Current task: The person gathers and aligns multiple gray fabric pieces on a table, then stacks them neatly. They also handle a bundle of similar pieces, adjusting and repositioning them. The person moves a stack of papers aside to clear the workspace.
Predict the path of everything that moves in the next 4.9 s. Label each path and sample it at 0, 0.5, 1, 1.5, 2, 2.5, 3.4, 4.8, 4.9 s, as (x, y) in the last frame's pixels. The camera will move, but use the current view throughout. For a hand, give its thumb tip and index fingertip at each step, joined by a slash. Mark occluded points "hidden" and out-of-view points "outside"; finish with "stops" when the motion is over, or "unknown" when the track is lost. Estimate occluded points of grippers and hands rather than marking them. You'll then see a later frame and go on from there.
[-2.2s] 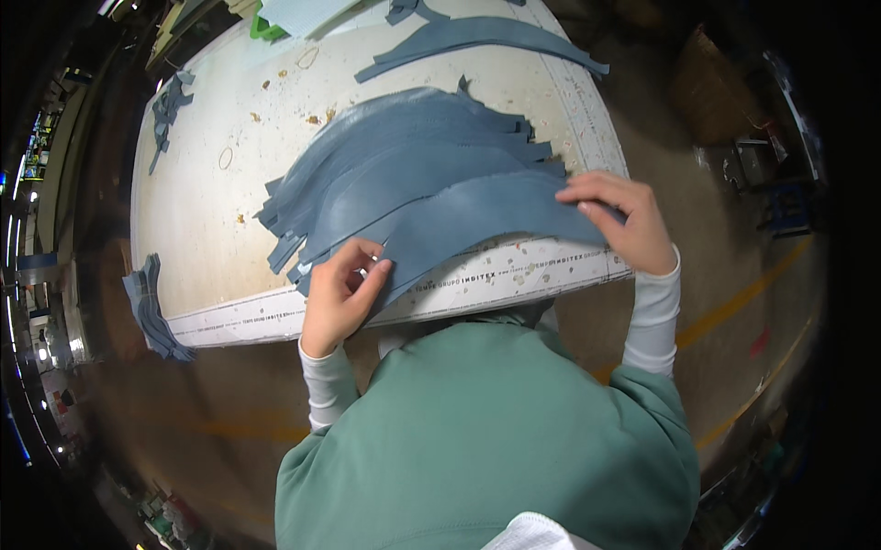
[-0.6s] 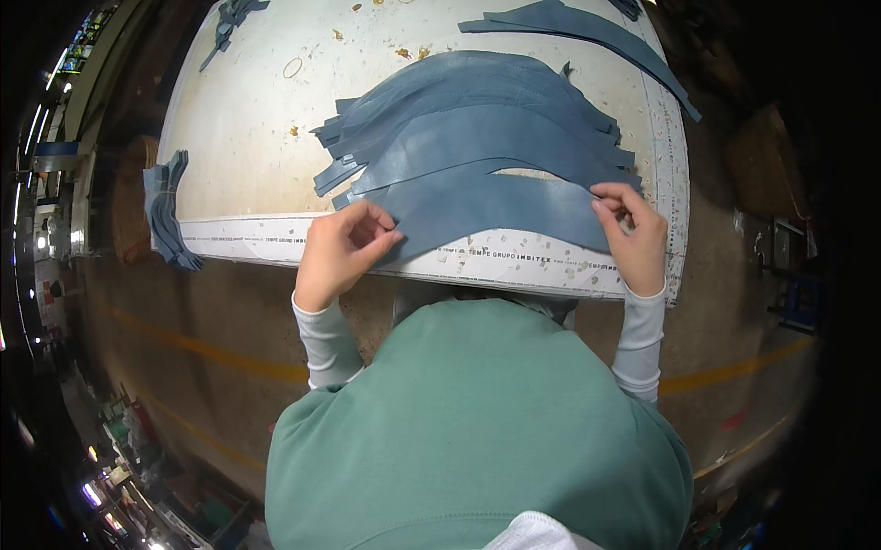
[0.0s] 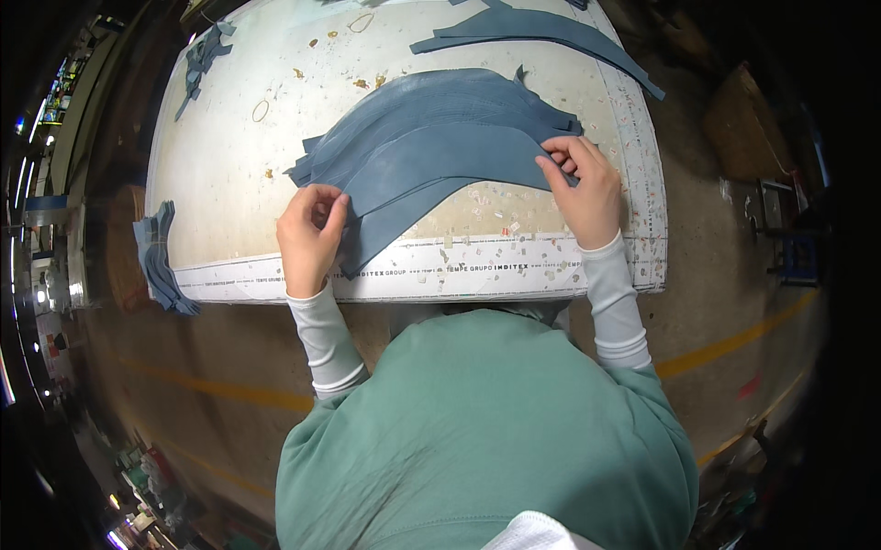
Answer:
curved blue-gray fabric piece: (413, 203) (413, 203) (519, 206) (541, 8) (530, 26) hidden hidden hidden hidden
curved blue-gray fabric piece: (461, 151) (454, 161) (519, 203) (539, 7) (529, 24) (532, 34) stops
curved blue-gray fabric piece: hidden hidden (484, 154) (484, 154) (484, 154) (458, 165) (493, 212) (489, 217) (492, 219)
curved blue-gray fabric piece: hidden hidden hidden hidden hidden (447, 135) (479, 159) (489, 215) (491, 217)
left hand: (348, 201)/(337, 195) (350, 198)/(334, 184) (435, 242)/(413, 225) (336, 160)/(335, 134) (350, 227)/(345, 223) (385, 243)/(359, 234) (398, 201)/(380, 188) (392, 261)/(373, 237) (393, 263)/(374, 237)
right hand: (542, 164)/(549, 146) (547, 194)/(553, 177) (595, 216)/(595, 203) (643, 38)/(632, 28) (620, 50)/(621, 41) (550, 183)/(561, 175) (557, 155)/(562, 146) (559, 233)/(567, 210) (561, 228)/(567, 210)

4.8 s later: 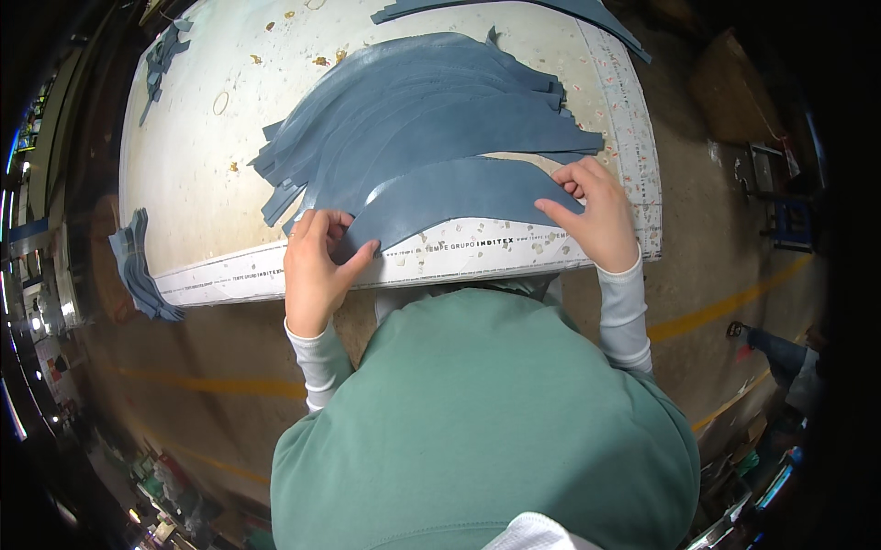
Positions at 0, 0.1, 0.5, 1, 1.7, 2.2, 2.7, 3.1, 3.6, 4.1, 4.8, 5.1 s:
curved blue-gray fabric piece: (468, 190) (471, 192) (507, 177) (503, 186) outside outside hidden hidden hidden hidden hidden hidden
curved blue-gray fabric piece: (468, 187) (471, 189) (507, 175) (507, 182) outside outside outside stops
curved blue-gray fabric piece: hidden hidden hidden hidden (458, 126) (458, 126) (445, 137) (450, 164) (409, 210) (409, 210) hidden hidden
curved blue-gray fabric piece: hidden hidden hidden hidden hidden hidden hidden hidden (425, 133) (415, 181) (439, 194) (433, 201)
left hand: (369, 245)/(346, 221) (369, 247)/(348, 221) (377, 231)/(367, 220) (407, 244)/(387, 218) (304, 184)/(299, 163) (330, 210)/(326, 207) (379, 225)/(351, 201) (338, 232)/(337, 219) (347, 217)/(324, 205) (321, 225)/(314, 212) (343, 241)/(327, 224) (344, 197)/(321, 187)
right hand: (545, 202)/(552, 177) (547, 197)/(552, 177) (601, 159)/(601, 158) (584, 196)/(570, 176) outside (583, 5)/outside (554, 126)/(561, 112) (573, 156)/(586, 155) (547, 140)/(548, 120) (550, 174)/(546, 160) (541, 208)/(531, 166) (534, 137)/(532, 103)

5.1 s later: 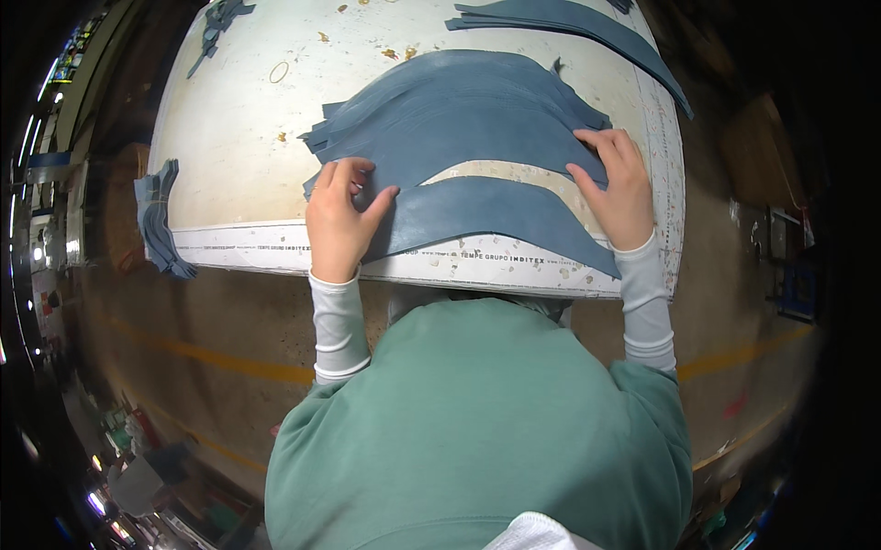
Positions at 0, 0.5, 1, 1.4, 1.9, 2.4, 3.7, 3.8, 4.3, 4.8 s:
curved blue-gray fabric piece: (479, 135) (472, 157) (469, 204) (469, 204) hidden hidden hidden hidden hidden hidden
curved blue-gray fabric piece: hidden hidden (478, 128) (472, 127) (478, 206) (481, 204) (477, 206) (476, 206) (476, 206) hidden
curved blue-gray fabric piece: hidden hidden hidden hidden (479, 124) (479, 124) (479, 124) (479, 124) (478, 127) (481, 207)
left hand: (388, 189)/(368, 174) (351, 191)/(346, 185) (369, 191)/(351, 173) (376, 189)/(354, 178) (360, 240)/(353, 240) (416, 249)/(400, 190) (364, 240)/(351, 236) (361, 221)/(345, 211) (361, 182)/(340, 184) (384, 253)/(367, 226)
right hand: (578, 169)/(583, 137) (587, 190)/(593, 186) (581, 172)/(590, 145) (578, 171)/(589, 155) (582, 238)/(592, 239) (539, 254)/(539, 196) (573, 215)/(574, 191) (581, 195)/(583, 166) (582, 166)/(592, 161) (577, 237)/(587, 211)

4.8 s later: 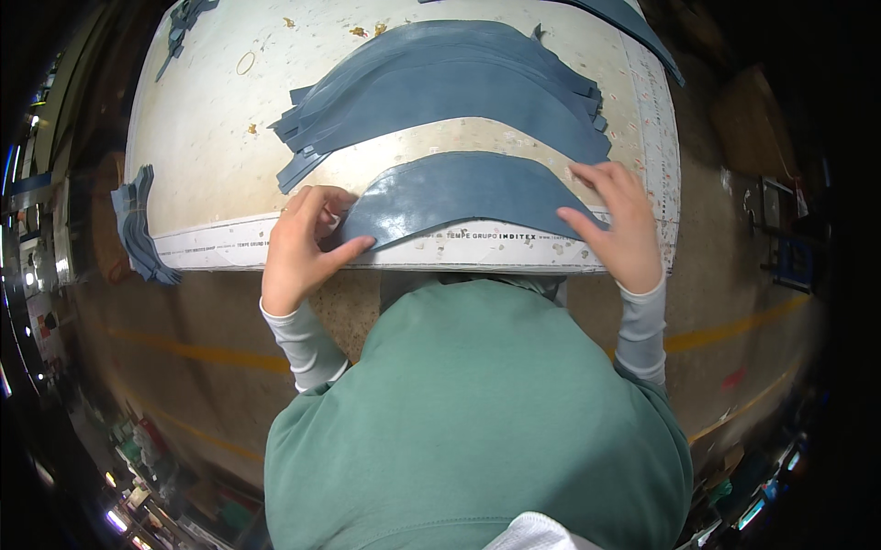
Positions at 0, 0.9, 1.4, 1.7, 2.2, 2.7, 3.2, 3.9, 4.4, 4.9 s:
curved blue-gray fabric piece: (465, 184) (488, 194) stops
curved blue-gray fabric piece: (461, 92) (469, 89) (473, 162) (472, 175) (472, 175) (471, 168) (491, 163) (479, 125) outside outside
curved blue-gray fabric piece: hidden hidden (466, 87) (470, 91) (470, 154) (465, 165) (468, 163) (451, 137) outside outside
left hand: (366, 240)/(346, 212) (362, 129)/(349, 117) (359, 182)/(345, 178) (378, 131)/(361, 108) (348, 179)/(346, 162) (364, 196)/(348, 185) (358, 177)/(352, 164) (344, 139)/(343, 130) (286, 22)/outside (311, 120)/(306, 111)
right hand: (569, 210)/(578, 183) (569, 146)/(585, 140) (591, 149)/(597, 122) (584, 138)/(596, 124) (577, 172)/(574, 152) (555, 196)/(564, 171) (558, 185)/(563, 169) (541, 168)/(547, 149) outside (635, 16)/(637, 12)

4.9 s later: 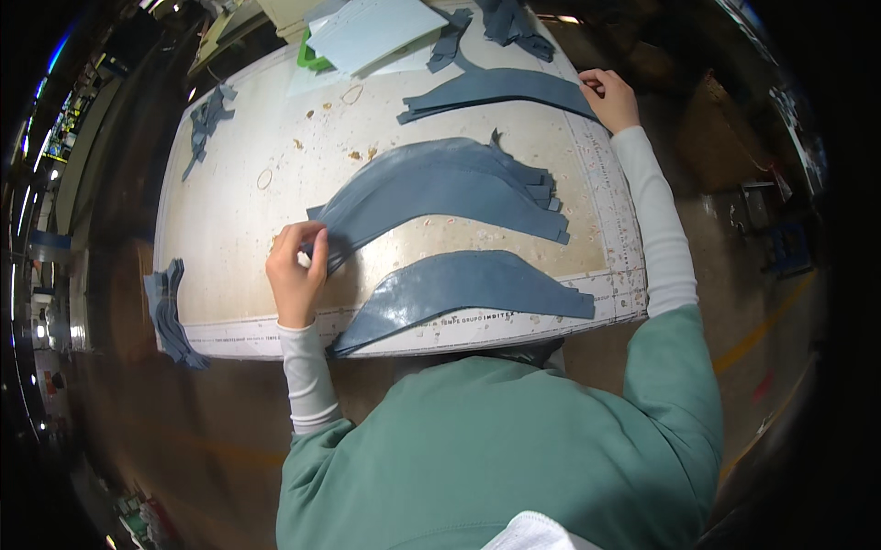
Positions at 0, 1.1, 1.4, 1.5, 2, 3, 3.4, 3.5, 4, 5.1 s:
curved blue-gray fabric piece: (440, 191) (440, 191) (440, 191) (440, 191) (443, 227) (496, 42) (508, 87) (503, 85) hidden hidden
curved blue-gray fabric piece: hidden (421, 188) (423, 188) (421, 186) (442, 224) (498, 40) (510, 84) (504, 83) (501, 90) (501, 90)
curved blue-gray fabric piece: hidden hidden hidden hidden (441, 189) (441, 189) (441, 189) (441, 189) (427, 193) (434, 231)
left hand: (324, 234)/(320, 227) (354, 246)/(337, 237) (358, 243)/(335, 232) (353, 241)/(336, 235) (356, 273)/(344, 266) (266, 213)/(272, 195) (293, 241)/(298, 233) (317, 242)/(312, 234) (349, 252)/(327, 243) (344, 228)/(338, 224)
right hand: (577, 88)/(578, 84) (515, 198)/(519, 183) (514, 199)/(517, 191) (510, 192)/(518, 187) (518, 221)/(515, 203) (581, 59)/(574, 56) (579, 86)/(580, 83) (574, 93)/(576, 87) (518, 209)/(530, 200) (533, 202)/(540, 194)

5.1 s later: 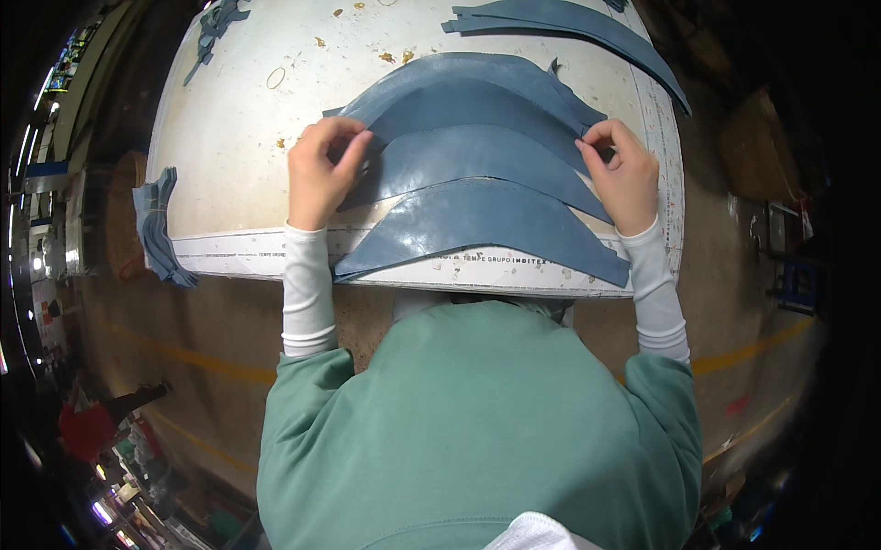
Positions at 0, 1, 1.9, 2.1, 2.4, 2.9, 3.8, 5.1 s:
curved blue-gray fabric piece: (468, 153) (470, 159) (485, 218) (483, 206) hidden hidden hidden hidden
curved blue-gray fabric piece: (465, 103) (472, 153) (491, 215) (491, 206) stops
curved blue-gray fabric piece: hidden (467, 108) (467, 108) (467, 108) (467, 108) (451, 110) (452, 152) (515, 227)
curved blue-gray fabric piece: hidden hidden hidden hidden hidden hidden (440, 101) (515, 224)
left hand: (364, 136)/(356, 130) (382, 197)/(364, 174) (417, 261)/(395, 190) (428, 249)/(413, 184) (392, 210)/(368, 159) (356, 175)/(332, 177) (327, 148)/(317, 154) (421, 263)/(401, 234)
right hand: (585, 146)/(595, 140) (566, 189)/(577, 167) (558, 265)/(560, 198) (546, 256)/(544, 190) (568, 213)/(569, 166) (551, 158)/(566, 140) (544, 130)/(553, 123) (618, 251)/(623, 241)

